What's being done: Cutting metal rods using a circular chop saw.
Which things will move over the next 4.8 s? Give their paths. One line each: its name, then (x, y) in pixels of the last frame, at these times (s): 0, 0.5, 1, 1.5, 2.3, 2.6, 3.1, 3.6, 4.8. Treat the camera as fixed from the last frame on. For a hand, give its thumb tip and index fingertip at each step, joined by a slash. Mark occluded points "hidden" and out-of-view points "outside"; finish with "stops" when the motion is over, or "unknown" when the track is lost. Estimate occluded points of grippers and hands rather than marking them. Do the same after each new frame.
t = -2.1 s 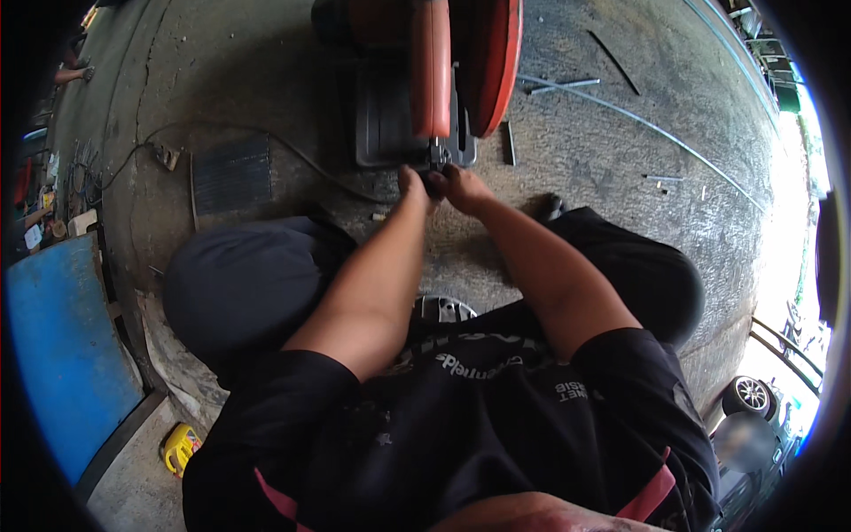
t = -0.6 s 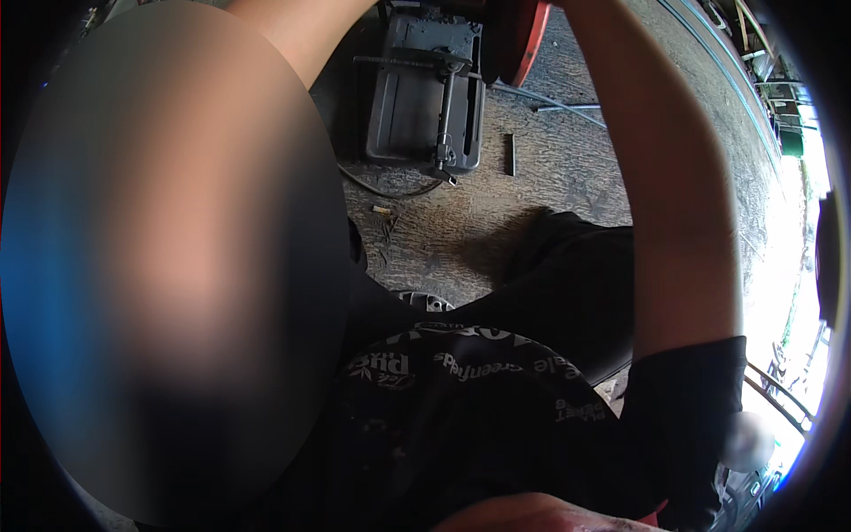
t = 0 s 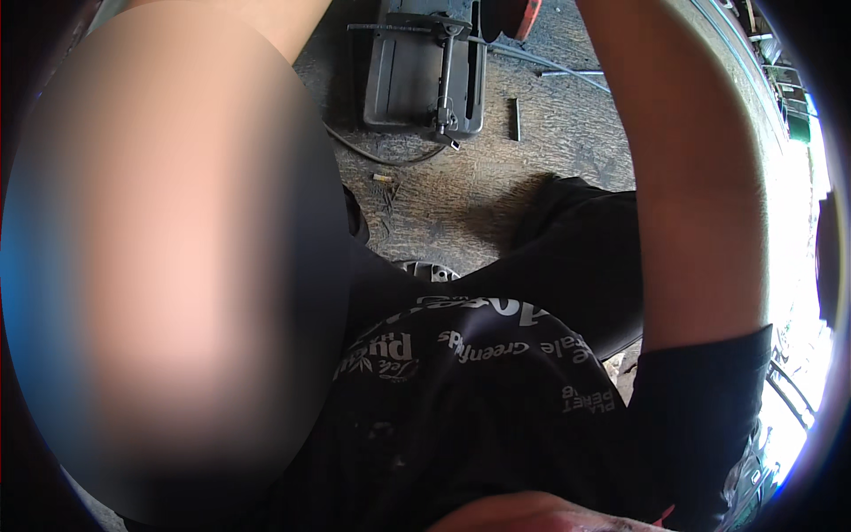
red chop saw head with handle and blade guard: (499, 8) outside outside outside outside stops
left hand: outside outside outside outside (483, 11)/(475, 23) (483, 12)/(476, 24) stops
right hand: outside outside outside outside outside outside outside stops

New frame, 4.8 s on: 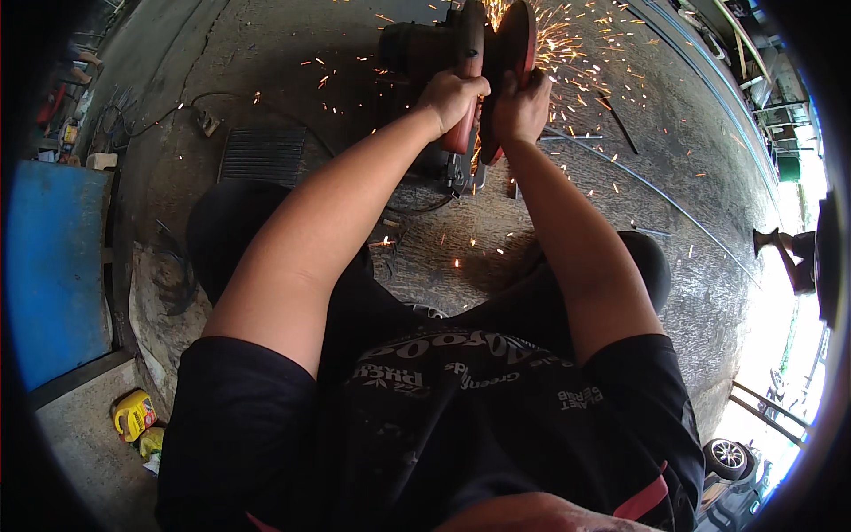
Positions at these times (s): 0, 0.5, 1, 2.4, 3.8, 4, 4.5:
red chop saw head with handle and blade guard: (475, 63) (476, 64) (476, 63) (472, 67) (469, 75) (470, 65) (497, 32)
left hand: (490, 87)/(485, 95) (489, 88)/(484, 94) (491, 89)/(486, 93) (484, 94)/(479, 95) (478, 120)/(471, 114) (487, 101)/(480, 100) outside/(513, 7)
right hand: (508, 74)/(531, 74) (509, 75)/(529, 76) (510, 76)/(529, 78) (507, 82)/(527, 80) (501, 104)/(523, 95) (508, 87)/(527, 83) outside/(560, 7)

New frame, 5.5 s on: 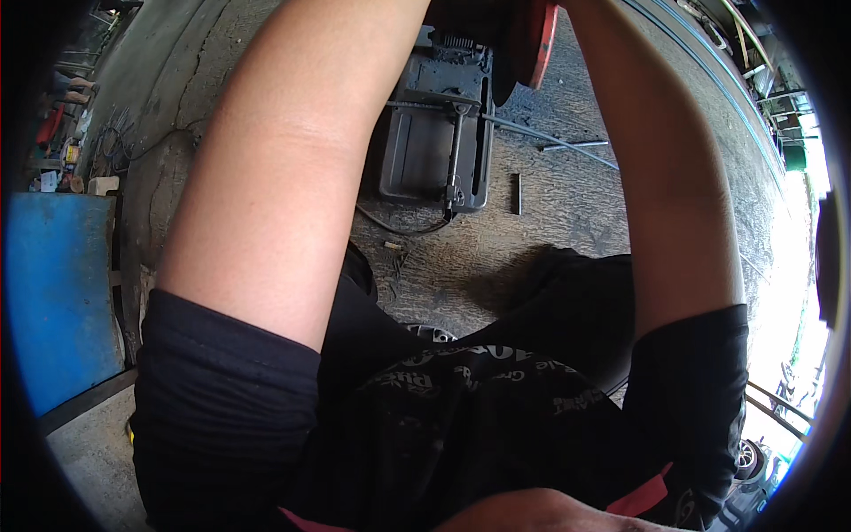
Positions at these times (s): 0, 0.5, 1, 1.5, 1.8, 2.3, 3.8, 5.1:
left hand: outside outside outside (424, 130)/(401, 136) (471, 210)/(441, 205) (461, 219)/(448, 224) (440, 249)/(434, 239) (449, 252)/(445, 214)
right hand: outside outside outside (674, 72)/(659, 75) (604, 151)/(601, 149) (485, 199)/(487, 211) (478, 249)/(480, 252) (483, 255)/(483, 255)

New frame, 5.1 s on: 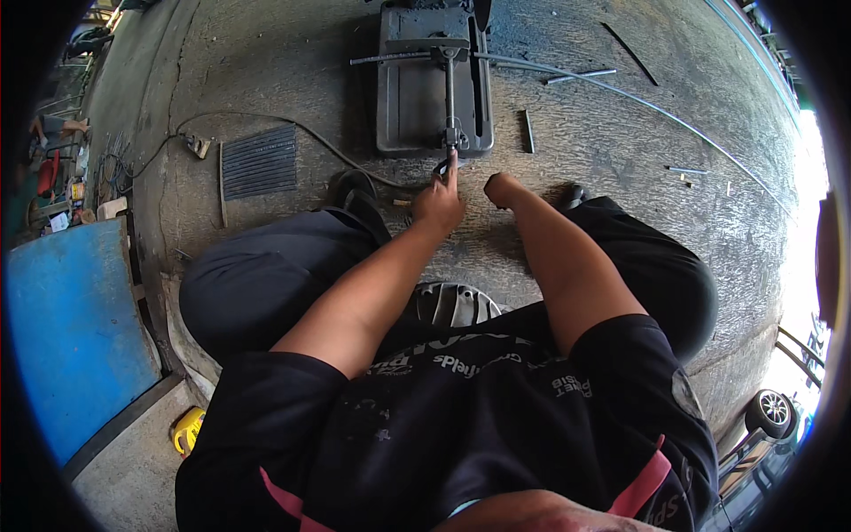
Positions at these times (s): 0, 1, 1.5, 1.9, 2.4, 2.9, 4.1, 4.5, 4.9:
short metal rod: (408, 56) (408, 56) (408, 56) (408, 56) (401, 46) (387, 41) hidden outside outside
left hand: (459, 202)/(449, 162) (450, 253)/(443, 250) (456, 230)/(447, 228) (373, 140)/(375, 152) (379, 58)/(377, 71) (348, 68)/(352, 64) unknown
right hand: (499, 201)/(499, 201) (496, 203)/(499, 202) (495, 204)/(497, 201) (420, 211)/(428, 218) (403, 82)/(396, 87) (399, 68)/(391, 74) unknown

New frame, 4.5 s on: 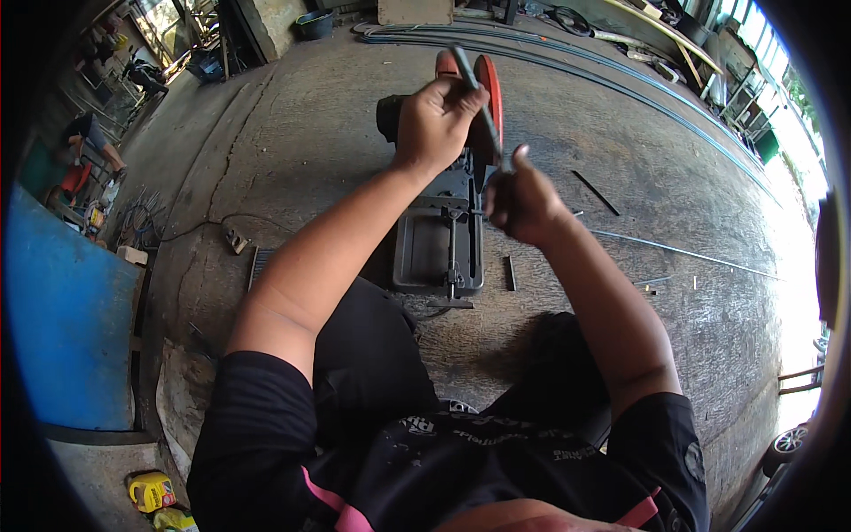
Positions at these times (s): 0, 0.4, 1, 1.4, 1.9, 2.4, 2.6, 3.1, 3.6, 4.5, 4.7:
red chop saw head with handle and blade guard: (465, 113) (465, 113) (465, 113) (460, 108) (446, 117) (443, 143) stops
short metal rod: (487, 120) (460, 147) (465, 155) (535, 171) (521, 238) (505, 268) (501, 268) (495, 273) (496, 268) (492, 266) (489, 266)
left hand: (481, 95)/(477, 93) (477, 106)/(457, 112) (476, 118)/(471, 108) (456, 29)/(437, 27) (462, 79)/(460, 88) (454, 122)/(439, 134) (447, 129)/(441, 134) (442, 131)/(438, 136) stops
right hand: (519, 146)/(496, 181) (441, 191)/(449, 183) (461, 175)/(458, 169) (540, 166)/(521, 181) (520, 227)/(511, 246) (495, 260)/(493, 280) (489, 259)/(485, 276) (481, 261)/(475, 278) (480, 260)/(477, 265) (476, 259)/(474, 265) (470, 257)/(469, 262)

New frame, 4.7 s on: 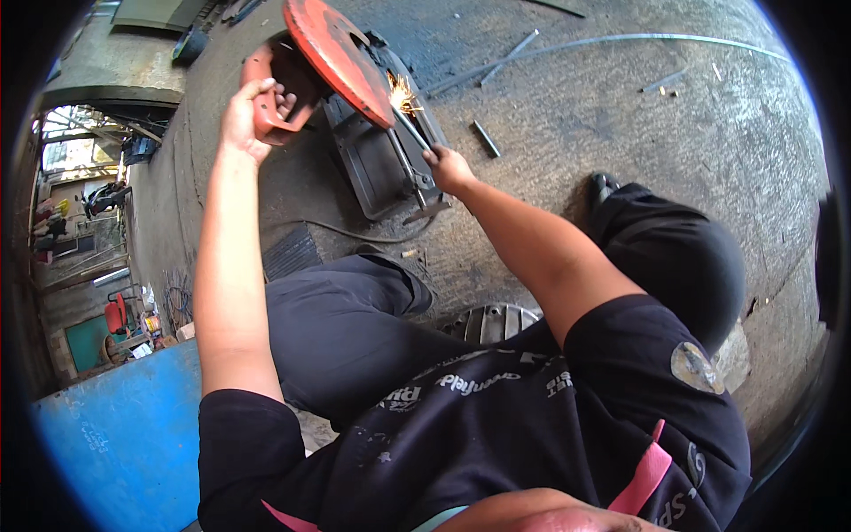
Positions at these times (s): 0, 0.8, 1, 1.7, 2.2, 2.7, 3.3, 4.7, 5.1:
short metal rod: (435, 157) (436, 158) (434, 159) (439, 157) (439, 165) (498, 161) (446, 158) (436, 166) (442, 156)
right hand: (424, 152)/(430, 155) (423, 154)/(429, 156) (423, 155)/(429, 155) (434, 157)/(439, 155) (429, 164)/(434, 155) (488, 158)/(500, 156) (434, 158)/(445, 161) (419, 156)/(429, 160) (428, 148)/(437, 151)

